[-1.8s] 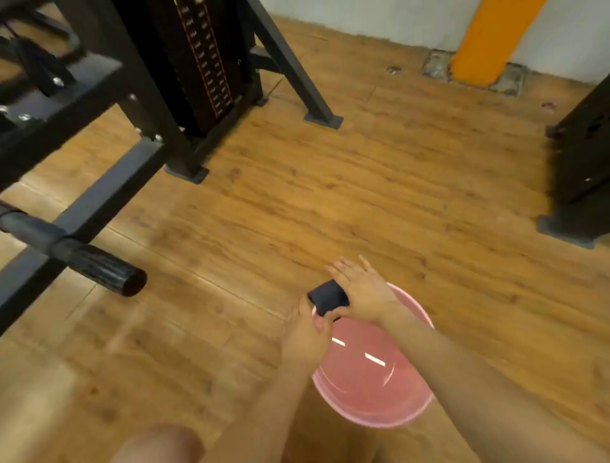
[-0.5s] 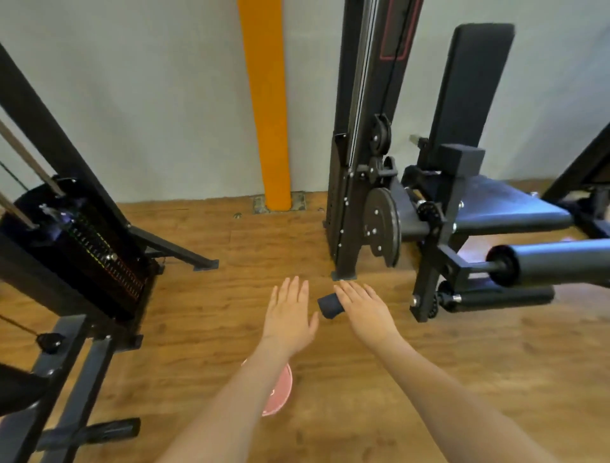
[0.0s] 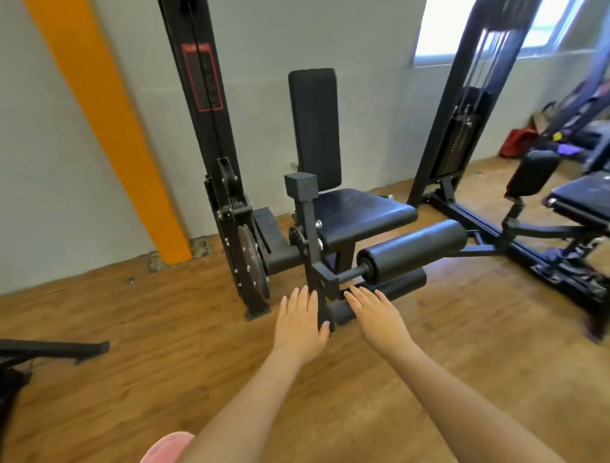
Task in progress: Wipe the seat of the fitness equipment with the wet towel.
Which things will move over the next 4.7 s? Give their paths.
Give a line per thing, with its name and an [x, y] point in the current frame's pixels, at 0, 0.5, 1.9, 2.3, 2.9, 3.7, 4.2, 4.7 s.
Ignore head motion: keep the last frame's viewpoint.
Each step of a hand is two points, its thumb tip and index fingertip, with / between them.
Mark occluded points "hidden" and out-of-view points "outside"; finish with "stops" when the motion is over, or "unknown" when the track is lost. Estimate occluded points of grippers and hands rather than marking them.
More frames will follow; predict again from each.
folded dark gray towel: [343, 311] [419, 255] [398, 167] [382, 170] [349, 174] [330, 203] [303, 201] [325, 195]
left hand: [328, 314]/[315, 283] [405, 259]/[394, 240] [404, 167]/[388, 165] [395, 173]/[382, 172] [366, 178]/[356, 182] [356, 203]/[353, 212] stops
right hand: [356, 310]/[344, 282] [431, 255]/[421, 240] [399, 161]/[387, 159] [383, 164]/[371, 164] [346, 169]/[339, 172] [330, 200]/[326, 204] [307, 200]/[299, 202] [331, 195]/[323, 196]

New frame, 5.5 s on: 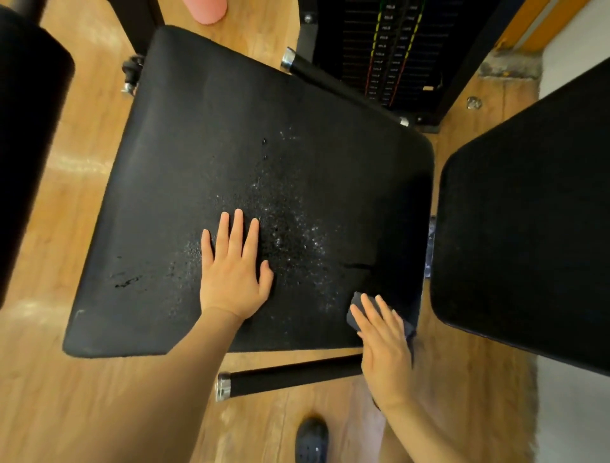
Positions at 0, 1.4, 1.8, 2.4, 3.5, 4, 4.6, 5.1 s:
folded dark gray towel: [376, 316] [381, 266] [359, 305] [360, 263] [377, 197] [341, 303] [322, 319] [348, 214]
right hand: [365, 342]/[352, 305] [362, 273]/[368, 245] [342, 316]/[341, 289] [354, 275]/[343, 251] [371, 207]/[362, 181] [333, 320]/[319, 290] [318, 336]/[293, 312] [350, 230]/[327, 207]

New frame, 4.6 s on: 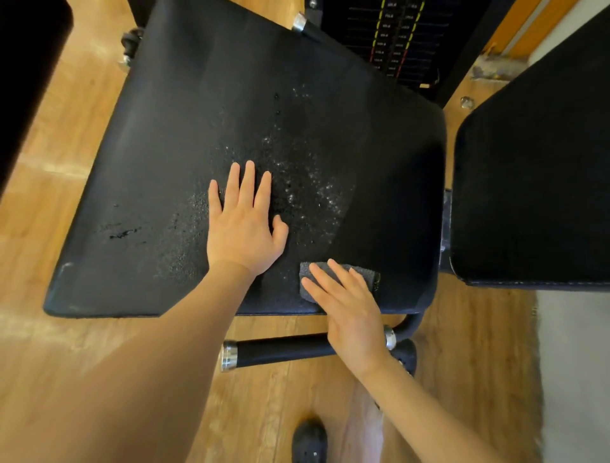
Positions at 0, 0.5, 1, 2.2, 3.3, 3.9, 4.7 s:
folded dark gray towel: [337, 283] [362, 175] [366, 71] [321, 268] [329, 165] [334, 64] [307, 171]
left hand: [276, 212]/[263, 169] [277, 214]/[261, 177] [276, 218]/[261, 180] [218, 245]/[207, 205] [222, 265]/[167, 244] [236, 285]/[182, 271] [303, 289]/[208, 284]
right hand: [332, 303]/[307, 274] [365, 192]/[341, 167] [374, 82]/[356, 55] [320, 298]/[291, 264] [354, 179]/[313, 177] [337, 76]/[325, 52] [320, 194]/[283, 174]

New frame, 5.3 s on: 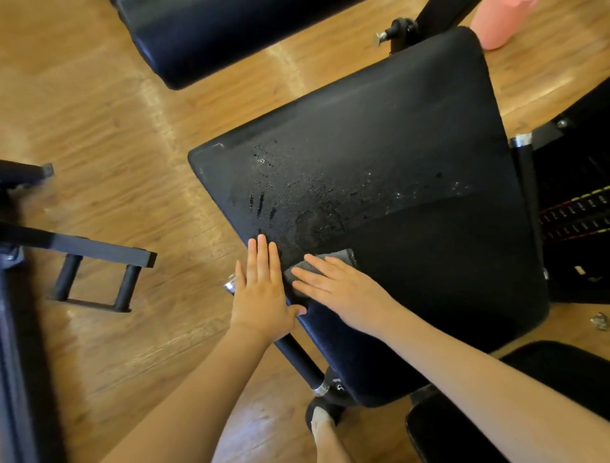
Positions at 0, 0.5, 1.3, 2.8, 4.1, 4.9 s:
folded dark gray towel: [319, 269] [482, 195] [365, 243] [366, 227] [326, 235] [287, 232]
left hand: [308, 300]/[267, 241] [308, 300]/[266, 243] [308, 300]/[267, 243] [316, 274]/[253, 214] [320, 275]/[253, 216] [296, 290]/[242, 232]
right hand: [332, 298]/[299, 281] [494, 219]/[471, 186] [350, 272]/[343, 228] [372, 246]/[341, 223] [311, 281]/[305, 231] [289, 279]/[260, 238]

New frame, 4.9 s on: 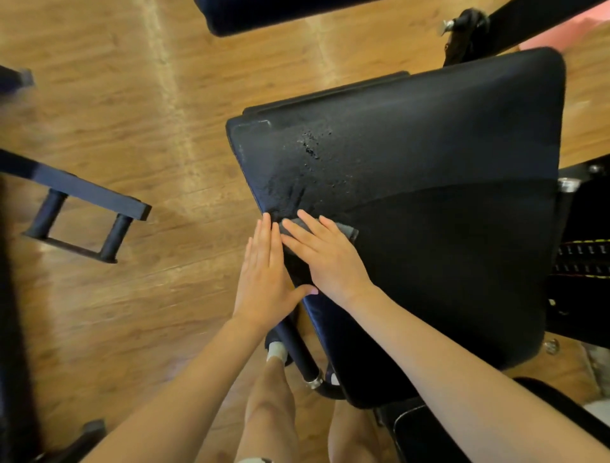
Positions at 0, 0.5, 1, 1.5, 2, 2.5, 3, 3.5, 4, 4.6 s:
folded dark gray towel: [316, 231] [357, 219] [511, 174] [541, 162] [464, 181] [420, 190] [351, 206] [311, 208] [307, 221] [309, 224]
left hand: [315, 293]/[270, 222] [302, 258]/[267, 224] [340, 241]/[310, 203] [338, 240]/[310, 200] [337, 242]/[311, 200] [338, 243]/[314, 204] [270, 272]/[265, 240] [263, 252]/[255, 252] [250, 241]/[247, 232] [259, 238]/[258, 243]
right hand: [308, 279]/[288, 233] [355, 233]/[332, 216] [511, 190]/[511, 156] [534, 172]/[547, 144] [444, 186]/[460, 156] [395, 200]/[412, 160] [333, 227]/[330, 184] [311, 223]/[278, 206] [301, 240]/[278, 213] [301, 245]/[276, 214]

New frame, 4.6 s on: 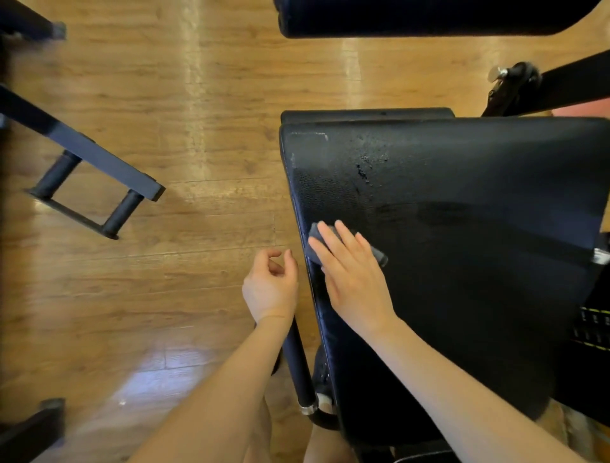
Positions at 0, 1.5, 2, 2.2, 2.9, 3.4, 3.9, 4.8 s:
folded dark gray towel: [343, 248] [583, 193] [484, 200] [586, 172] [587, 162] [505, 183] [523, 177] [340, 207]
left hand: [286, 250]/[283, 255] [399, 237]/[397, 192] [397, 236]/[396, 191] [396, 237]/[396, 192] [395, 240]/[397, 194] [394, 240]/[396, 194] [398, 240]/[397, 197] [324, 248]/[281, 168]
right hand: [330, 267]/[313, 231] [576, 199]/[591, 175] [469, 218]/[471, 181] [576, 181]/[592, 154] [579, 173]/[594, 149] [491, 188]/[494, 162] [502, 172]/[530, 145] [327, 229]/[311, 192]

